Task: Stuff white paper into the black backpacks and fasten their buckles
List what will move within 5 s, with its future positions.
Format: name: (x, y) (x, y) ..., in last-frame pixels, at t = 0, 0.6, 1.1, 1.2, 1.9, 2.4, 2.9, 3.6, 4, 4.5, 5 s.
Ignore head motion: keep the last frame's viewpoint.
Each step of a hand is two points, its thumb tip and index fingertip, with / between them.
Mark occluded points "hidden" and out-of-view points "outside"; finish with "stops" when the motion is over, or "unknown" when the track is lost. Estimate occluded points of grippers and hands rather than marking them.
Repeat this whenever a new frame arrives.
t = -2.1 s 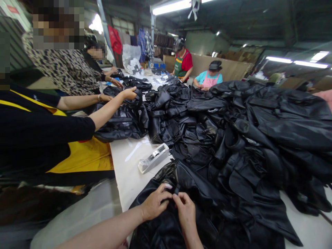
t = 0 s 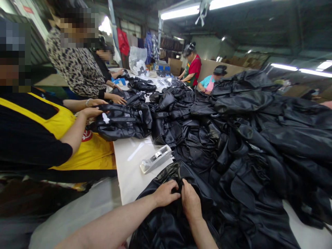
black leather backpack: (174, 211) (174, 209) (189, 221) (190, 225) (190, 226) (186, 226) (185, 227) (183, 229) (179, 236) (170, 236) (173, 228)
left hand: (178, 196)/(178, 192) (159, 226)/(160, 230) (163, 219)/(171, 224) (178, 218)/(187, 220) (210, 221)/(208, 226) (205, 229)/(209, 230) (203, 231)/(204, 221) (202, 230)/(198, 221) (203, 229)/(196, 223) (190, 234)/(192, 226) (194, 234)/(196, 223)
right hand: (185, 188)/(183, 179) (188, 180)/(184, 176) (232, 212)/(228, 207) (238, 220)/(234, 215) (216, 203)/(214, 209) (212, 208)/(212, 217) (211, 212)/(213, 221) (209, 229)/(205, 232) (206, 233)/(201, 235) (189, 237)/(192, 244) outside

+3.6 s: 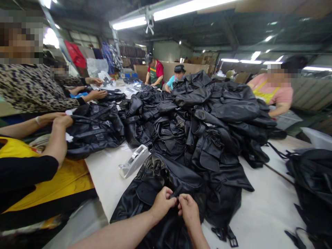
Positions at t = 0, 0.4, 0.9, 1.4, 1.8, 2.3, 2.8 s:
black leather backpack: (161, 206) (159, 213) (150, 215) (153, 209) (155, 205) (155, 205) (158, 207)
left hand: (177, 200)/(173, 195) (176, 199)/(172, 197) (164, 205)/(167, 199) (170, 205)/(172, 197) (172, 209)/(175, 196) (173, 206)/(175, 195) (177, 198)/(176, 197)
right hand: (181, 196)/(179, 200) (178, 199)/(176, 204) (163, 207)/(166, 212) (168, 233)/(162, 231) (170, 228)/(165, 226) (167, 225)/(163, 224) (177, 211)/(180, 205)

